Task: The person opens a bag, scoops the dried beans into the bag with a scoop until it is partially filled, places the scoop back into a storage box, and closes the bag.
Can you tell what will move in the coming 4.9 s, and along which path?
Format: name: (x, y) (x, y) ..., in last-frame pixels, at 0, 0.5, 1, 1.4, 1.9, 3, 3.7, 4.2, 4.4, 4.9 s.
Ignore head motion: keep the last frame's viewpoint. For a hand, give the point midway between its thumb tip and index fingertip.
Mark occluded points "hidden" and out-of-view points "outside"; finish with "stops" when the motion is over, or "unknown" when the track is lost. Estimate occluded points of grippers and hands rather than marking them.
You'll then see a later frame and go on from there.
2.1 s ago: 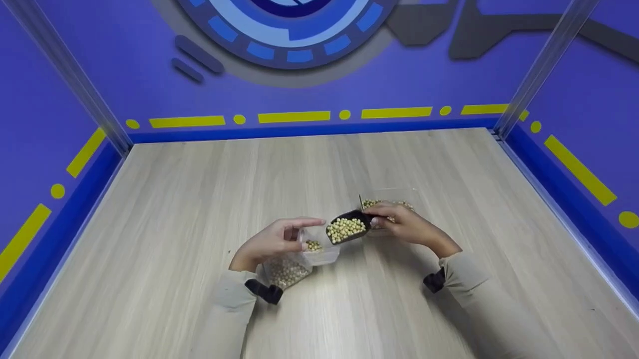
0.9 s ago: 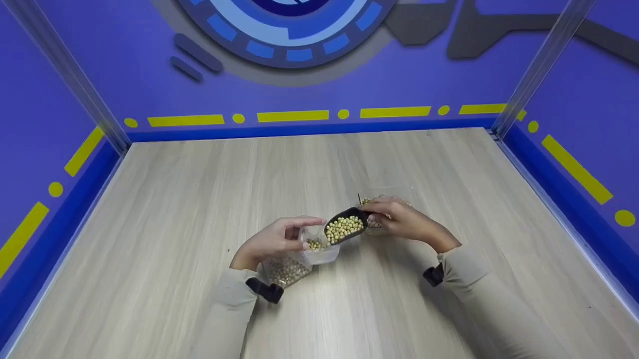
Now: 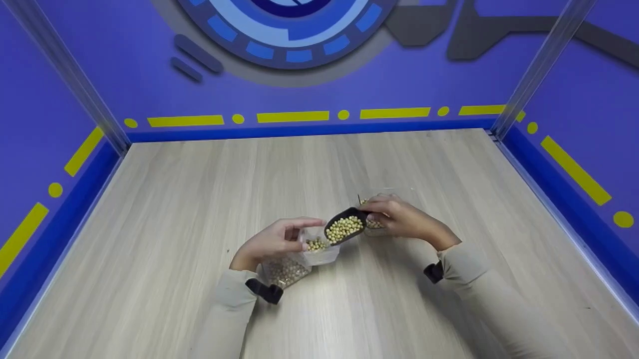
black plastic scoop: (346, 225) (347, 225) (346, 225) (346, 225) (346, 224) (345, 218) (370, 200) (393, 197) (399, 198) (407, 199)
right hand: (366, 218) (366, 217) (366, 217) (366, 217) (364, 217) (364, 209) (390, 197) (411, 194) (417, 195) (423, 195)

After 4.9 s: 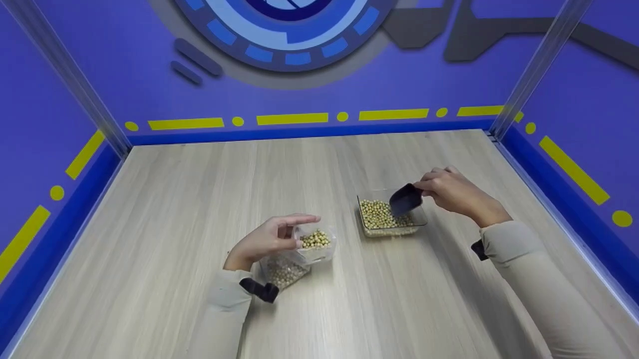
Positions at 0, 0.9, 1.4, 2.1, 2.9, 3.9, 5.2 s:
black plastic scoop: (406, 199) (407, 202) (403, 204) (390, 205) (384, 209) stops
right hand: (422, 195) (423, 199) (418, 201) (405, 201) (401, 207) (396, 210) (402, 205)

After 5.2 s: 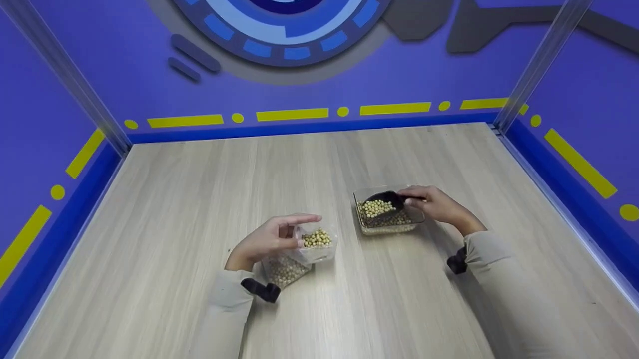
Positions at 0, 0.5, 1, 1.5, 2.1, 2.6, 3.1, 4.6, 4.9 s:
black plastic scoop: (382, 204) (382, 203) (381, 198) (371, 200) (356, 209) (349, 219) (345, 220) stops
right hand: (404, 201) (404, 199) (401, 196) (390, 197) (378, 205) (370, 212) (367, 213) stops

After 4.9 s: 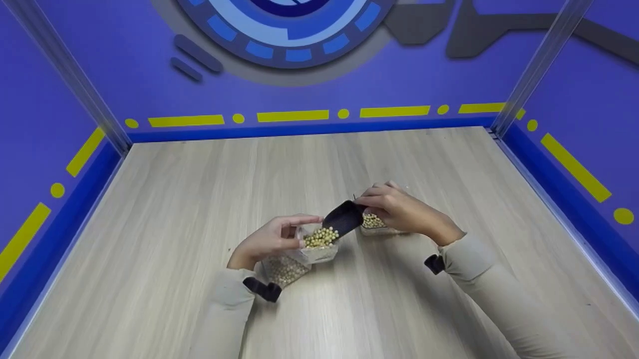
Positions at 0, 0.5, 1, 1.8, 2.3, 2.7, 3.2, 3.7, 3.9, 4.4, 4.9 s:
black plastic scoop: (343, 218) (348, 216) (358, 208) (384, 204) (386, 210) stops
left hand: (315, 235) (316, 236) (314, 236) (311, 231) (303, 232) (306, 232) (305, 228) (304, 227) (304, 225) (304, 220) (302, 210)
right hand: (363, 212) (366, 209) (378, 204) (402, 201) (405, 205) (401, 205) (369, 232) (344, 256) (343, 252) (341, 243) (347, 227)

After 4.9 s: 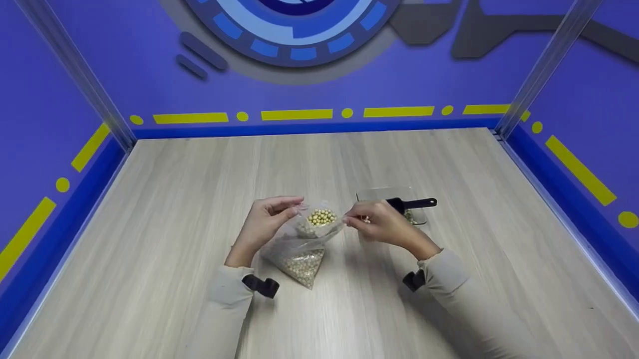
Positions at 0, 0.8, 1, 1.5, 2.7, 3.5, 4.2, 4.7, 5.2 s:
clear zip bag of beans: (304, 244) (320, 223) (321, 223) (321, 223) (321, 225) stops
right hand: (349, 226) (357, 205) (358, 206) (357, 208) (354, 210) (352, 209) (345, 211) stops

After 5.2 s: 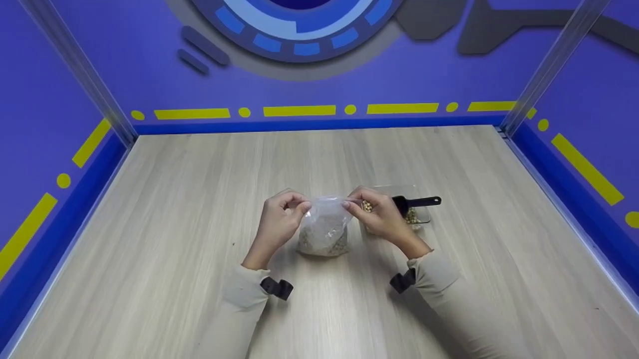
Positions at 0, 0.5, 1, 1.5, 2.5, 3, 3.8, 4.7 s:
left hand: (315, 208) (319, 208) (319, 210) (319, 209) (319, 207) (315, 206) (309, 200) (308, 191)
right hand: (350, 211) (344, 210) (344, 213) (332, 210) (340, 209) (347, 208) (359, 204) (358, 191)

